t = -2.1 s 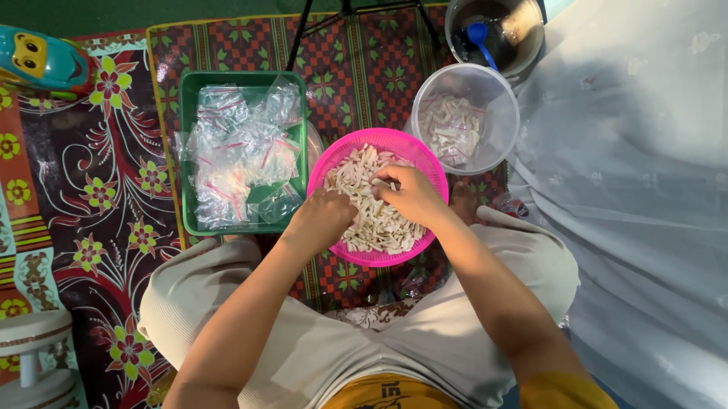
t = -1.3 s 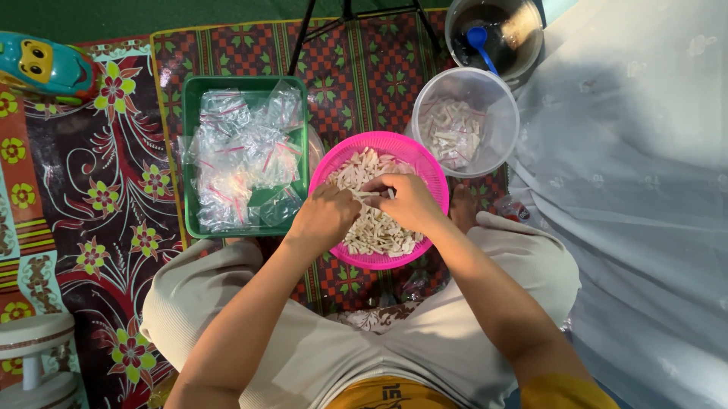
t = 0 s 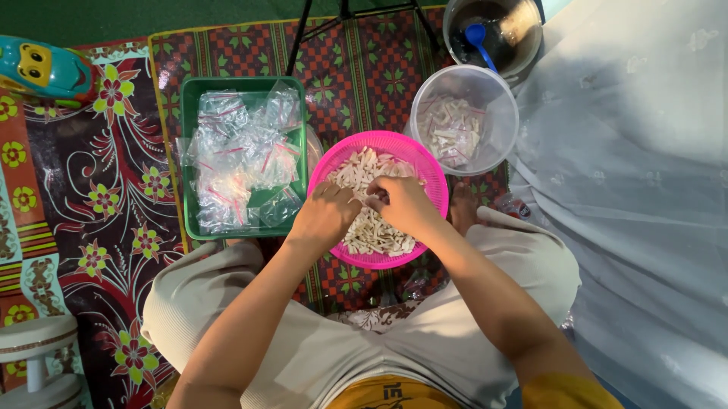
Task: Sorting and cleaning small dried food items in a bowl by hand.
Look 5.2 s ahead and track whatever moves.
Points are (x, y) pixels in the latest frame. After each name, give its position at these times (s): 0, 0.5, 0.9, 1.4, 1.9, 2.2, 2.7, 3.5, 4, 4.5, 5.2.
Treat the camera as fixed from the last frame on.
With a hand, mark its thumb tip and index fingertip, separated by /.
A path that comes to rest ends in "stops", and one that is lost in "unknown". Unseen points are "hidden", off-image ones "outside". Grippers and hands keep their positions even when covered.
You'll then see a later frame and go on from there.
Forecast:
left hand: (352, 204)/(349, 211) (352, 203)/(348, 209) (356, 207)/(352, 213) (357, 208)/(358, 214) (358, 210)/(356, 214) (362, 214)/(356, 216) (360, 218)/(356, 219) (359, 225)/(355, 221) (359, 206)/(352, 214) (357, 215)/(357, 210) (347, 210)/(343, 201)
right hand: (369, 202)/(369, 193) (366, 200)/(368, 193) (367, 203)/(368, 198) (366, 207)/(372, 198) (371, 207)/(372, 207) (372, 206)/(371, 208) (373, 205)/(377, 209) (376, 208)/(382, 213) (375, 208)/(370, 198) (367, 212)/(365, 206) (370, 207)/(370, 203)

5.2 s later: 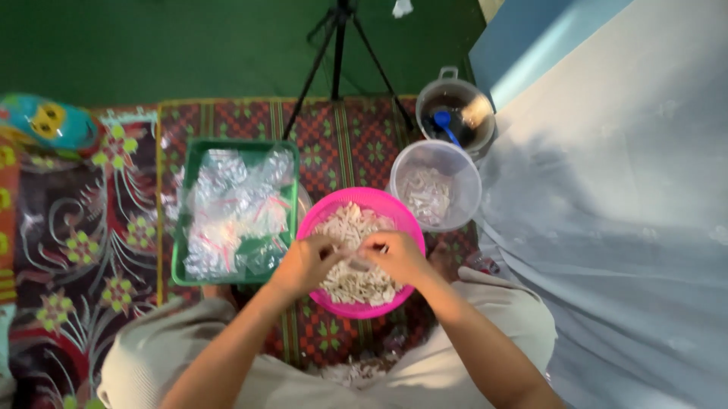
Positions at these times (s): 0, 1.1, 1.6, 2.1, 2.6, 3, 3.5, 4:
small clear zip bag: (354, 257) (430, 207) stops
small clear zip bag: hidden hidden (261, 243) (357, 245) (361, 231) (360, 243) (361, 246) (361, 250)
pale dried food strip: hidden (458, 228) (428, 230) hidden hidden hidden hidden hidden
left hand: (343, 256)/(339, 249) (275, 252)/(269, 245) (276, 247)/(280, 245) (356, 233)/(358, 229) (346, 231)/(348, 226) (359, 249)/(359, 245) (354, 248)/(353, 253) (346, 255)/(354, 253)
right hand: (363, 255)/(363, 252) (456, 209)/(468, 189) (402, 226)/(404, 214) (356, 238)/(357, 234) (373, 222)/(378, 209) (359, 244)/(363, 239) (370, 244)/(371, 248) (371, 251)/(371, 252)

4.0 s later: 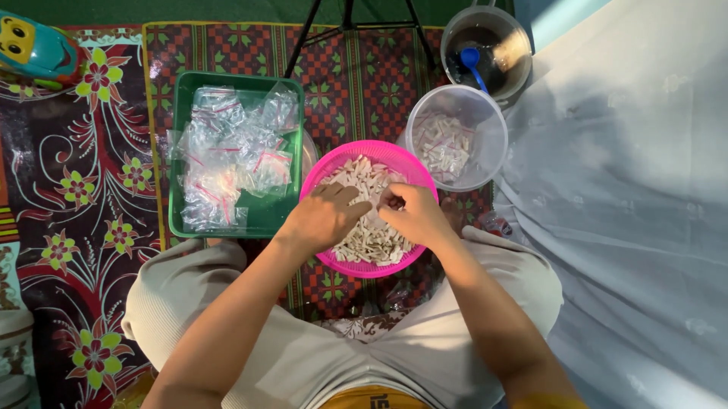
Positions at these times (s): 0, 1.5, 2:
small clear zip bag: (371, 207) (355, 206) hidden
left hand: (354, 211)/(363, 209) (345, 210)/(344, 213) (338, 211)/(336, 213)
right hand: (383, 209)/(382, 209) (360, 226)/(361, 218) (375, 242)/(370, 211)

